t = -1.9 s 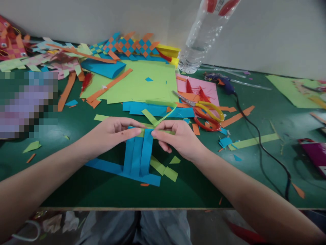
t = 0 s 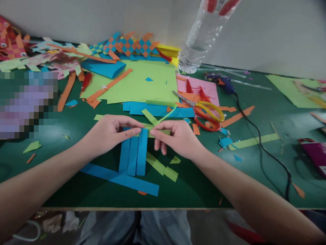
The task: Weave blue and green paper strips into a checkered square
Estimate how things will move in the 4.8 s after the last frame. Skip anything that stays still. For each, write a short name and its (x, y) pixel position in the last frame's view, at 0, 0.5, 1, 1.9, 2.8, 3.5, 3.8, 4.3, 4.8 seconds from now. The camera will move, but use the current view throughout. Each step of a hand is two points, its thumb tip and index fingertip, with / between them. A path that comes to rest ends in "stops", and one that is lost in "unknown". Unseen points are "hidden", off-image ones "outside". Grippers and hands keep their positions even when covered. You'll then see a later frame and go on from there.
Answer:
blue and green paper weave: (134, 150) (133, 149) (137, 144) (139, 143) (139, 143) (139, 143) (138, 142) (144, 146) (145, 148)
left hand: (143, 131)/(143, 132) (142, 130)/(142, 132) (138, 123)/(137, 124) (135, 124)/(133, 122) (134, 125)/(129, 125) (135, 124)/(130, 124) (134, 124)/(128, 123) (142, 127)/(137, 128) (143, 129)/(138, 129)
right hand: (145, 134)/(150, 137) (146, 131)/(150, 138) (151, 127)/(154, 134) (154, 125)/(156, 132) (154, 125)/(156, 132) (154, 125)/(155, 131) (155, 124)/(157, 129) (159, 123)/(154, 119) (158, 125)/(152, 130)

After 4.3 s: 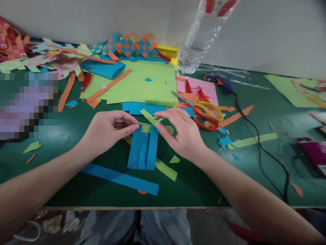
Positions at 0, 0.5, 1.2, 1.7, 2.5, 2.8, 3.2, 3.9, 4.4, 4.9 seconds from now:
blue and green paper weave: (143, 146) (144, 148) (144, 148) (144, 149) (152, 142) (154, 146) (154, 146) (156, 151) (154, 155) (153, 155)
green paper strip: (158, 164) (158, 164) (158, 164) (158, 164) (158, 164) (134, 139) (135, 139) (131, 134) stops
left hand: (141, 127)/(136, 128) (142, 128)/(138, 129) (141, 129)/(137, 129) (141, 130)/(138, 129) (134, 126)/(132, 125) (140, 147)/(141, 135) (138, 139)/(137, 140) (135, 136)/(136, 131) (135, 132)/(153, 129) (139, 131)/(153, 124)
right hand: (158, 123)/(153, 119) (157, 125)/(151, 130) (152, 129)/(154, 134) (152, 130)/(155, 135) (157, 126)/(159, 129) (161, 130)/(162, 132) (161, 129)/(163, 131) (161, 134)/(163, 135) (157, 137)/(159, 138) (156, 137)/(158, 137)

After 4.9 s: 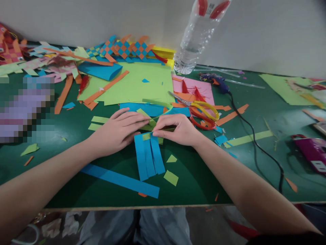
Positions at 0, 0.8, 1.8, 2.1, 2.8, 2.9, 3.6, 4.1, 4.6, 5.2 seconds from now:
blue and green paper weave: (149, 154) (147, 137) (147, 139) stops
green paper strip: hidden (126, 108) (142, 116) (143, 116) (145, 115) (145, 115) (136, 109) (113, 119) (112, 130) (122, 143)
left hand: (136, 131)/(150, 124) (114, 108)/(105, 99) (127, 121)/(128, 111) (129, 123)/(131, 118) (133, 125)/(137, 120) (133, 125)/(137, 121) (125, 118)/(129, 113) (122, 118)/(123, 121) (130, 127)/(126, 131) (133, 142)/(128, 144)
right hand: (151, 136)/(153, 137) (155, 122)/(156, 125) (154, 123)/(155, 126) (153, 123)/(154, 126) (153, 123)/(154, 126) (153, 123)/(153, 127) (154, 124)/(155, 127) (155, 122)/(156, 125) (155, 122)/(156, 125) (153, 123)/(153, 127)

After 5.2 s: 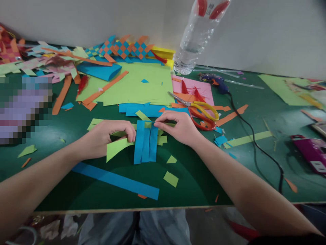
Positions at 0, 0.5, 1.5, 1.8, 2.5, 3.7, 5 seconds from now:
blue and green paper weave: (146, 141) (148, 141) (149, 143) (149, 144) (148, 147) (149, 148) (147, 150)
green paper strip: (121, 144) (111, 141) (124, 143) (140, 150) (145, 137) (132, 140) (139, 141)
left hand: (133, 144)/(128, 145) (135, 141)/(124, 144) (133, 142)/(131, 143) (129, 140)/(130, 142) (133, 141)/(133, 143) (132, 140)/(133, 140) (131, 139)/(134, 143)
right hand: (152, 124)/(153, 127) (153, 123)/(154, 126) (154, 126)/(155, 130) (153, 128)/(157, 132) (153, 127)/(154, 132) (151, 128)/(152, 128) (144, 155)/(146, 145)

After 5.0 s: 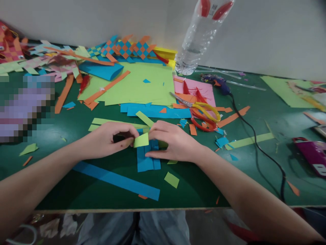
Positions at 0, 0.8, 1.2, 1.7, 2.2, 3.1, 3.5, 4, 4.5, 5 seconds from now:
green paper strip: (140, 141) (134, 138) (135, 136) (146, 139) (151, 151) (142, 148) (144, 147) (143, 148) (141, 145) (141, 144)
left hand: (132, 139)/(135, 143) (132, 142)/(136, 144) (132, 140)/(135, 144) (133, 139)/(142, 139) (140, 143)/(134, 145) (138, 143)/(130, 145) (139, 140)/(132, 141) stops
right hand: (145, 155)/(147, 145) (144, 162)/(144, 146) (144, 154)/(145, 146) (145, 145)/(145, 146) (144, 141)/(146, 146) (145, 141)/(144, 146) (146, 140)/(146, 146) (150, 136)/(143, 138) (149, 159)/(143, 134) (150, 155)/(145, 136)

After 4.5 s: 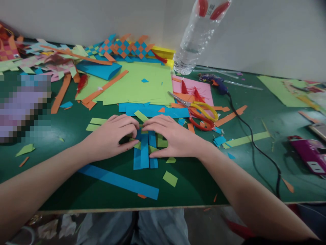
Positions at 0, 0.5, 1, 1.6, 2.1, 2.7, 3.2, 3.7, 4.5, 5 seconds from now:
left hand: (137, 139)/(129, 141) (138, 139)/(132, 140) (131, 148)/(130, 139) (132, 143)/(129, 140) (133, 146)/(127, 145) (136, 148)/(132, 144) (136, 147)/(133, 144) (138, 149)/(135, 144) (131, 147)/(130, 146) (133, 148)/(132, 145)
right hand: (147, 158)/(141, 134) (148, 154)/(143, 136) (151, 137)/(151, 134) (153, 135)/(157, 139) (153, 155)/(156, 139) (154, 154)/(158, 141) (160, 141)/(157, 141) (166, 129)/(155, 138) (154, 133)/(150, 136) (152, 137)/(150, 138)

